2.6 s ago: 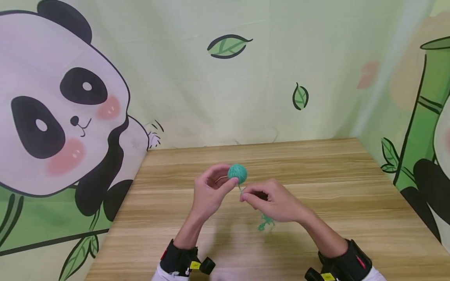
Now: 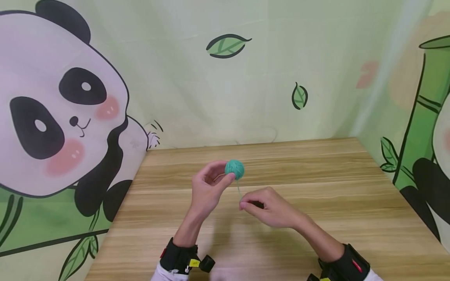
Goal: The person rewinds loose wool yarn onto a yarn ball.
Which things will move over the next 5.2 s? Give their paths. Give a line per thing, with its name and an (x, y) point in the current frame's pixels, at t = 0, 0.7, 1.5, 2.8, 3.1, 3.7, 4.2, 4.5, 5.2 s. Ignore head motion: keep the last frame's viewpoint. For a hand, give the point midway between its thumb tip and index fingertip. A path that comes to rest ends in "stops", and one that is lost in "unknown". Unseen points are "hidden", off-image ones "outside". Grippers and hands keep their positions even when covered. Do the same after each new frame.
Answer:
teal yarn ball: (235, 170) (241, 177) (251, 193) (233, 169) (231, 167) (236, 171) (243, 178) (246, 183) (251, 193)
left hand: (229, 169) (235, 175) (244, 189) (228, 167) (226, 166) (230, 169) (238, 176) (240, 180) (243, 188)
right hand: (238, 204) (244, 183) (250, 161) (241, 200) (243, 204) (244, 190) (247, 174) (249, 165) (250, 162)

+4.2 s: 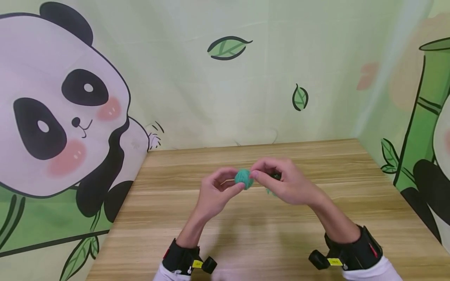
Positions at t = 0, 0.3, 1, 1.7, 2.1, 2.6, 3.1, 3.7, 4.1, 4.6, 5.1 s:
teal yarn ball: (244, 179) (247, 184) (251, 194) (246, 183) (238, 171) (234, 166) (234, 168) (244, 180) (249, 189) (251, 190) (242, 175)
left hand: (238, 176) (241, 180) (244, 189) (239, 179) (232, 169) (228, 164) (228, 165) (238, 176) (242, 183) (243, 184) (235, 171)
right hand: (247, 175) (250, 166) (250, 163) (244, 179) (243, 189) (241, 207) (244, 209) (244, 176) (244, 165) (246, 162) (245, 178)

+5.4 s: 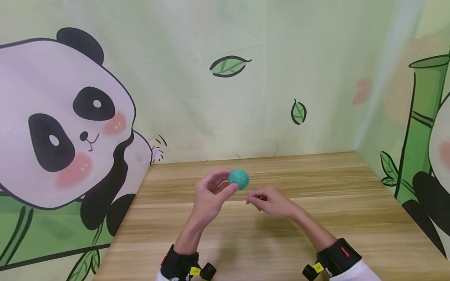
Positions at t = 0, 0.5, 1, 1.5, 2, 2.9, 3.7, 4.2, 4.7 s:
teal yarn ball: (239, 180) (231, 174) (230, 175) (240, 183) (247, 192) (248, 192) (232, 170) (234, 168) (239, 178)
left hand: (232, 177) (226, 172) (226, 172) (235, 179) (241, 188) (241, 188) (227, 169) (229, 167) (234, 176)
right hand: (244, 198) (243, 217) (247, 213) (244, 190) (248, 168) (243, 180) (239, 190) (235, 199) (242, 185)

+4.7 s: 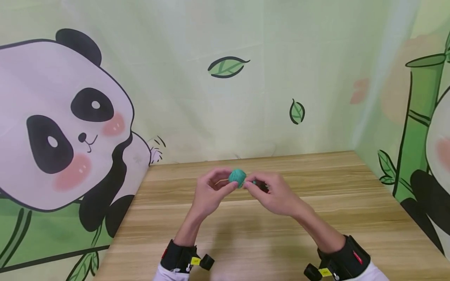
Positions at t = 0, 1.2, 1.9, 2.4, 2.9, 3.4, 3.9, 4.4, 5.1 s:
teal yarn ball: (238, 178) (246, 190) (235, 176) (236, 179) (242, 187) (237, 180) (233, 177) (240, 185) (251, 200)
left hand: (233, 176) (239, 186) (229, 171) (232, 174) (239, 180) (232, 174) (229, 173) (237, 181) (246, 193)
right hand: (240, 184) (243, 177) (241, 195) (243, 200) (246, 198) (244, 206) (244, 215) (244, 193) (246, 177)

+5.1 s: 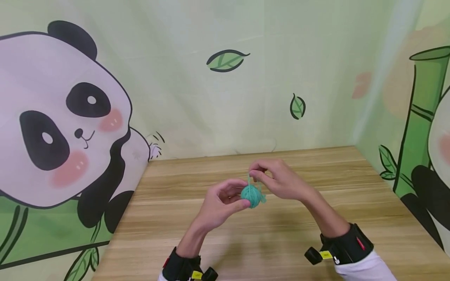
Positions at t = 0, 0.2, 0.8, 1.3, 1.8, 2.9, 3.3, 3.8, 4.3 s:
teal yarn ball: (250, 197) (251, 196) (241, 183) (234, 175) (230, 172) (247, 190) (250, 195) (246, 187) (234, 175)
left hand: (245, 190) (245, 189) (235, 178) (229, 172) (226, 168) (242, 184) (244, 189) (239, 182) (230, 170)
right hand: (246, 174) (247, 175) (242, 187) (244, 196) (240, 207) (246, 180) (248, 175) (246, 180) (239, 190)

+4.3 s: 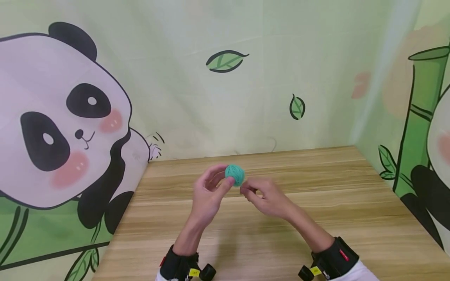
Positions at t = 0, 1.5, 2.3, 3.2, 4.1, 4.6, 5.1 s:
teal yarn ball: (234, 176) (241, 184) (241, 185) (246, 187) (251, 181) (248, 190) (247, 195)
left hand: (229, 171) (236, 179) (236, 178) (241, 181) (245, 190) (241, 188) (239, 186)
right hand: (239, 190) (240, 185) (245, 174) (243, 179) (246, 177) (245, 182) (244, 187)

